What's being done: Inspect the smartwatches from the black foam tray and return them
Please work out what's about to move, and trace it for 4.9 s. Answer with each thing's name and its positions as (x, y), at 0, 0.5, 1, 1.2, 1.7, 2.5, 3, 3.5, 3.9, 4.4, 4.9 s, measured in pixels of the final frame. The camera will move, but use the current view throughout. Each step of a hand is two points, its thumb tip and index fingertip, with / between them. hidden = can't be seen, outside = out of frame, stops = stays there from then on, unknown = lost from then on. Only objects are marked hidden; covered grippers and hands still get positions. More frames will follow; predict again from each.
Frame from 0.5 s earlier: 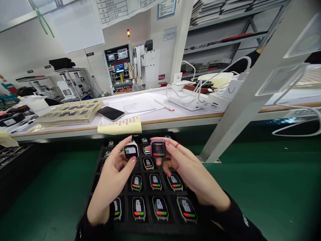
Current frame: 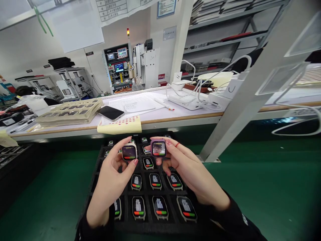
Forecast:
purple smartwatch: (159, 148) (156, 147) (158, 148) (155, 149) (154, 150) (166, 160) hidden hidden hidden (154, 172) hidden
left hand: (137, 157)/(130, 138) (134, 155)/(126, 137) (129, 151)/(127, 137) (134, 154)/(130, 138) (136, 155)/(132, 139) (135, 160)/(128, 138) (116, 151)/(135, 146) (118, 147)/(135, 142) (117, 148)/(137, 148) (120, 150)/(141, 151) (122, 152)/(139, 153)
right hand: (162, 139)/(151, 140) (153, 151)/(148, 136) (155, 145)/(148, 138) (150, 156)/(148, 139) (152, 156)/(147, 142) (166, 167)/(162, 153) (147, 153)/(142, 145) (128, 156)/(134, 147) (128, 152)/(141, 149) (133, 151)/(138, 149) (132, 149)/(142, 140)

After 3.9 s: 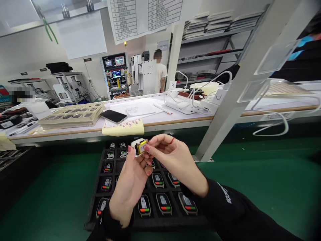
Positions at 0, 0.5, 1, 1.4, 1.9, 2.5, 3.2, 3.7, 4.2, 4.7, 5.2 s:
white smartwatch with open back: (139, 147) (142, 147) (143, 147) (149, 151) (149, 149) (146, 149) (147, 151) (145, 150) (146, 150) (147, 149) (152, 153)
left hand: (130, 144)/(146, 146) (134, 146)/(150, 148) (136, 148)/(148, 150) (147, 154)/(150, 141) (148, 154)/(149, 138) (150, 156)/(147, 139) (148, 157)/(153, 143) (149, 156)/(147, 142) (147, 154)/(150, 142) (150, 155)/(145, 137) (155, 158)/(155, 142)
right hand: (143, 147)/(150, 146) (147, 146)/(148, 146) (144, 145)/(151, 138) (152, 152)/(154, 151) (158, 151)/(153, 152) (156, 151)/(153, 153) (155, 153)/(153, 157) (153, 150)/(150, 153) (154, 149)/(150, 154) (154, 148)/(152, 153) (161, 152)/(158, 156)

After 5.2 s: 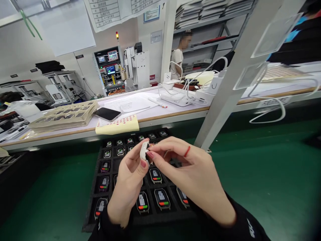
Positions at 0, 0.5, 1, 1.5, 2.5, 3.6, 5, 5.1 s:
white smartwatch with open back: (144, 151) (147, 152) (150, 154) (151, 153) (146, 153) (148, 161) (136, 161) (136, 161)
left hand: (147, 157)/(147, 140) (156, 160)/(144, 138) (160, 166)/(151, 139) (160, 164)/(151, 138) (149, 163)/(143, 137) (163, 176)/(146, 145) (112, 150)/(108, 149) (110, 151)/(107, 150)
right hand: (153, 150)/(149, 155) (159, 151)/(154, 153) (162, 155)/(157, 158) (163, 152)/(157, 156) (161, 154)/(149, 147) (146, 155)/(154, 150) (166, 159)/(165, 154) (168, 150)/(169, 150)

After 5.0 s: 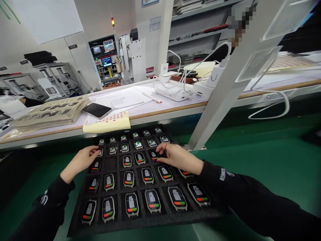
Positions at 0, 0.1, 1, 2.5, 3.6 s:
silver smartwatch: (99, 152) (99, 152) (101, 151) (131, 154) (127, 154)
left hand: (101, 150)/(99, 148) (100, 150)/(98, 148) (104, 156)/(103, 148) (131, 158)/(130, 143) (130, 152)/(127, 145)
right hand: (159, 158)/(158, 153) (161, 148)/(162, 148) (162, 134)/(165, 138) (143, 149)/(138, 140) (142, 150)/(138, 135)

